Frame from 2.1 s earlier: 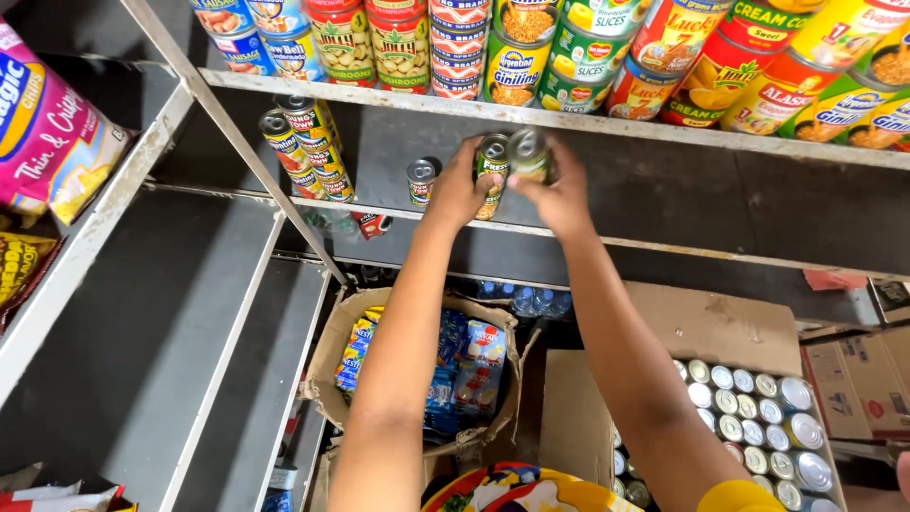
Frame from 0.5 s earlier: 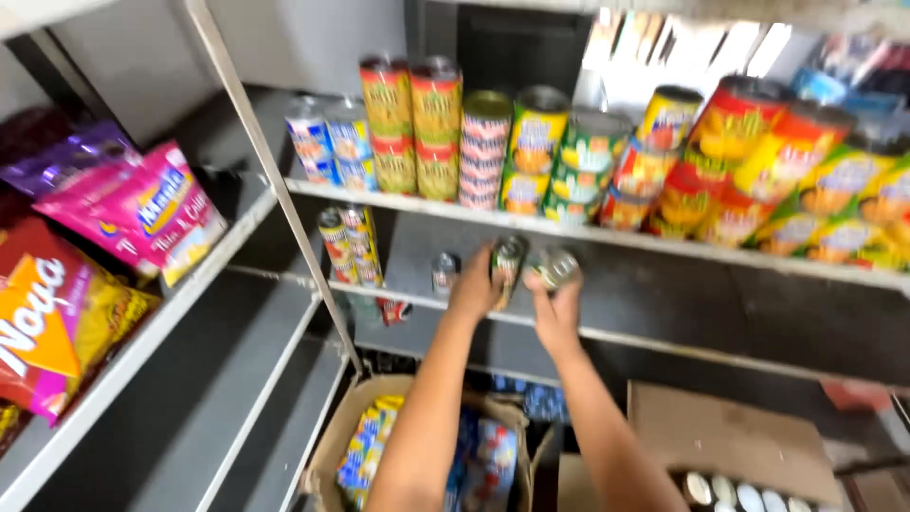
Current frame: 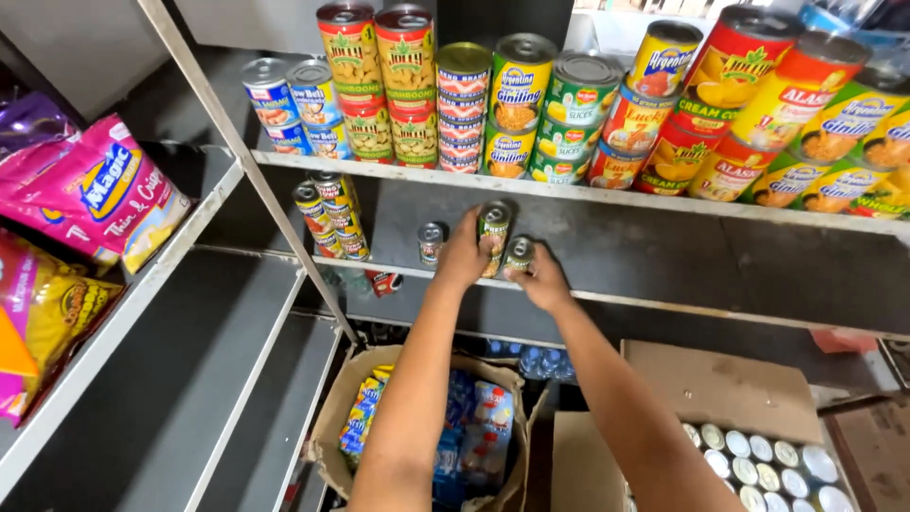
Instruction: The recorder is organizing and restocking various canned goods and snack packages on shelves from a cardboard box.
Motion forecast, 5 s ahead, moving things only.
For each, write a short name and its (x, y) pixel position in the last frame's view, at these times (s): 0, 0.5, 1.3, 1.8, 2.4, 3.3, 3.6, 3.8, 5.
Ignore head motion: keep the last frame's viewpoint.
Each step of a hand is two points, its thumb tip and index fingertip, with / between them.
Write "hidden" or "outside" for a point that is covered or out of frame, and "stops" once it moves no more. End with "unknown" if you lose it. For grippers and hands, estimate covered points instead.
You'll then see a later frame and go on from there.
left hand: (495, 235)/(482, 202) (494, 233)/(478, 201) (494, 234)/(478, 202) (481, 297)/(473, 270) (607, 404)/(607, 380) (703, 488)/(701, 472) outside/(712, 507) outside (728, 503)/(715, 458)
right hand: (506, 272)/(517, 247) (501, 274)/(511, 243) (506, 275)/(515, 240) (554, 345)/(561, 305) (652, 406)/(646, 387) (764, 493)/(751, 475) outside/(754, 492) outside (814, 451)/(793, 452)

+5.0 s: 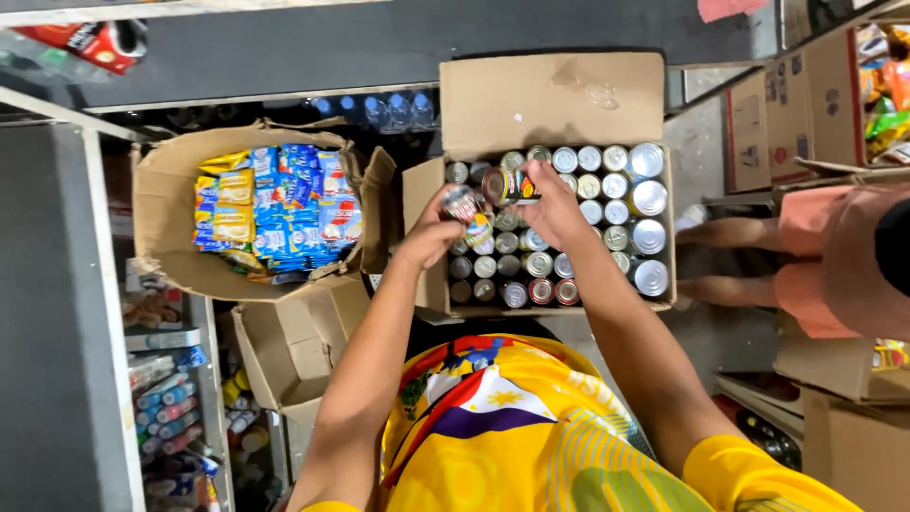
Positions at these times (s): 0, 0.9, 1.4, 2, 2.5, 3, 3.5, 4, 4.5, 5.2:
yellow-green Young's Town sardine can: (468, 212) (426, 200) (435, 215) (439, 205) (263, 138) (76, 45) (79, 41) (51, 77) (38, 82) outside
black and yellow Family sardine can: (510, 185) (463, 193) (512, 199) hidden hidden hidden hidden hidden hidden hidden
left hand: (465, 230)/(466, 188) (428, 207)/(422, 173) (438, 218)/(432, 192) (429, 197)/(428, 181) (226, 139)/(227, 122) outside outside outside outside outside
right hand: (536, 164)/(520, 168) (466, 207)/(460, 174) (504, 234)/(499, 206) (448, 217)/(444, 196) (234, 176)/(233, 146) (10, 63)/(9, 23) (7, 33)/(24, 16) outside outside outside

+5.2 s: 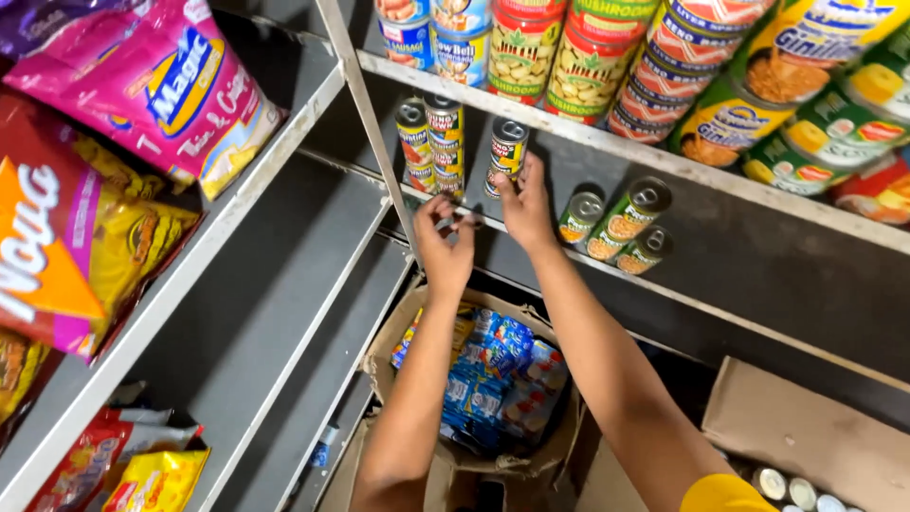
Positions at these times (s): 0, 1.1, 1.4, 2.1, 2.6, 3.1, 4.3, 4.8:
yellow-green Young's Town sardine can: (508, 145) (479, 140) (479, 136) (467, 117) (467, 117) hidden hidden hidden
yellow-green Young's Town sardine can: (500, 178) (477, 172) (477, 169) (465, 152) (465, 152) hidden hidden hidden
left hand: (470, 217)/(446, 195) (456, 197)/(432, 181) (457, 198)/(434, 181) (477, 273)/(449, 253) (657, 445)/(652, 399) outside outside outside
right hand: (497, 174)/(512, 150) (471, 166)/(481, 144) (471, 164)/(480, 143) (485, 224)/(501, 189) (674, 467)/(682, 451) outside outside outside

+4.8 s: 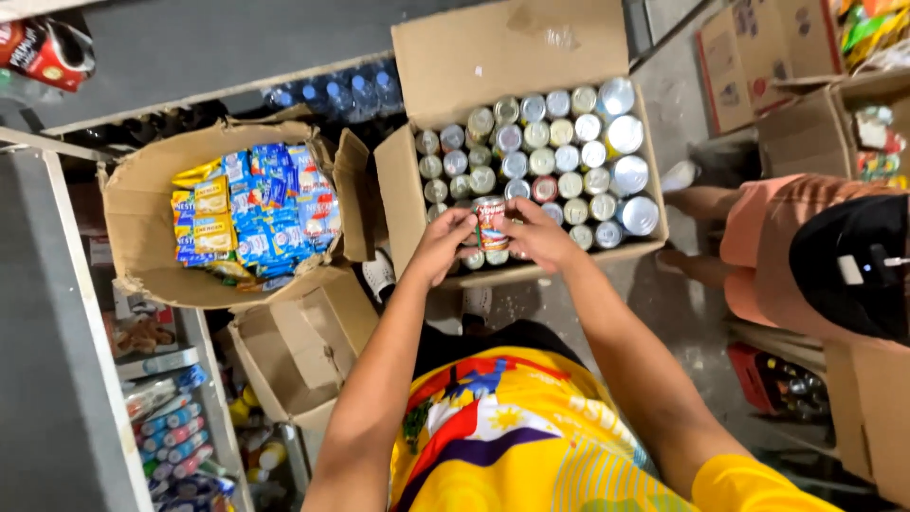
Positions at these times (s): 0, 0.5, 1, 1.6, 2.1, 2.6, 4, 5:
red Young's Town sardine can: (492, 225) (465, 235) (460, 246) (457, 254) (459, 244) (462, 234) (62, 193) outside
green Young's Town sardine can with gold lid: hidden hidden (519, 231) (512, 218) (495, 215) (462, 200) outside outside
left hand: (473, 220)/(478, 218) (481, 226)/(478, 227) (474, 233)/(465, 229) (471, 240)/(466, 242) (474, 246)/(464, 229) (483, 250)/(468, 225) (112, 190)/(40, 167) outside
right hand: (498, 214)/(492, 211) (513, 260)/(522, 238) (509, 246)/(529, 226) (529, 217)/(537, 195) (513, 223)/(511, 202) (472, 219)/(464, 185) (43, 200)/(3, 150) outside

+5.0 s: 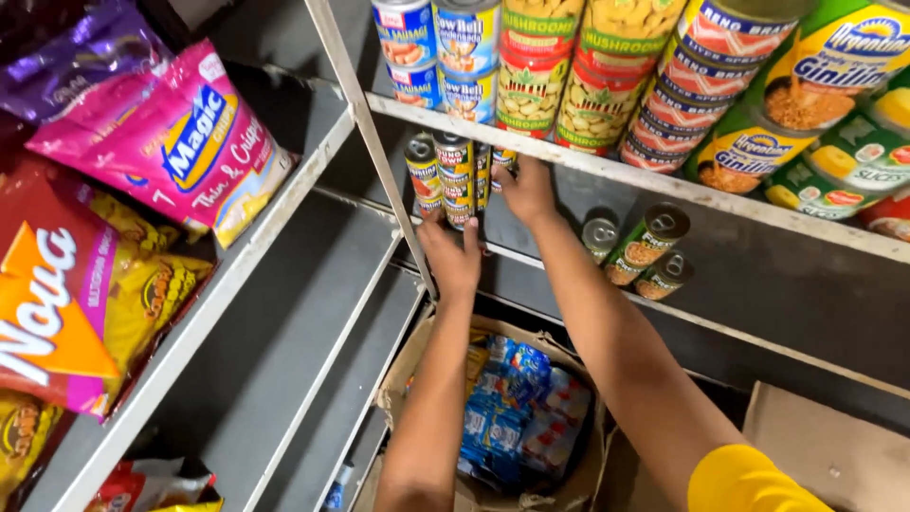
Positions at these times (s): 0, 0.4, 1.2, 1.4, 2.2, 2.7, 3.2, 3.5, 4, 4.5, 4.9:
green Young's Town sardine can with gold lid: (503, 156) (499, 142) (517, 191) (519, 181) (514, 176) (514, 176) (514, 176) (514, 176) (514, 176) hidden hidden
left hand: (473, 219)/(436, 206) (474, 214)/(441, 201) (486, 228)/(453, 213) (492, 228)/(457, 212) (490, 219)/(455, 202) (488, 221)/(452, 204) (487, 219)/(452, 204) (492, 218)/(453, 203) (502, 236)/(463, 222) (705, 452)/(692, 423) outside
right hand: (494, 165)/(510, 134) (502, 162)/(508, 139) (505, 164)/(513, 139) (497, 165)/(517, 133) (491, 157)/(516, 128) (484, 164)/(511, 134) (470, 184)/(512, 140) (473, 194)/(517, 150) (525, 340)/(538, 294) outside/(747, 493) outside

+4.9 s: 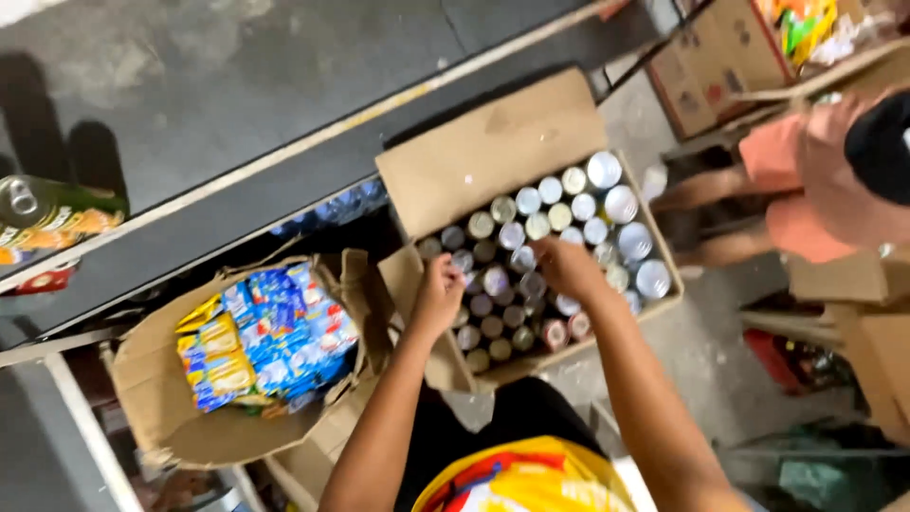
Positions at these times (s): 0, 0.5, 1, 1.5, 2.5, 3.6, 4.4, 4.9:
black and yellow Family sardine can: hidden (488, 267) (490, 256) (508, 280) (479, 296) (605, 261) (602, 268) (565, 277)
black and yellow Family sardine can: (481, 226) (481, 226) (481, 226) (476, 212) (448, 276) (620, 206) (612, 217) (562, 228)
green and yellow sardine can: (503, 210) (503, 210) (503, 210) (503, 210) (503, 210) (503, 210) (493, 210) (485, 239)
left hand: (456, 272)/(446, 256) (501, 280)/(484, 250) (458, 242)/(470, 243) (481, 227)/(476, 193) (455, 259)/(418, 271) (500, 231)/(514, 201) (489, 232)/(476, 204) (501, 265)/(480, 228)
right hand: (542, 260)/(535, 254) (521, 264)/(511, 255) (493, 285)/(492, 260) (509, 310)/(512, 281) (475, 330)/(466, 284) (627, 220)/(599, 220) (619, 228)/(593, 229) (573, 235)/(547, 243)

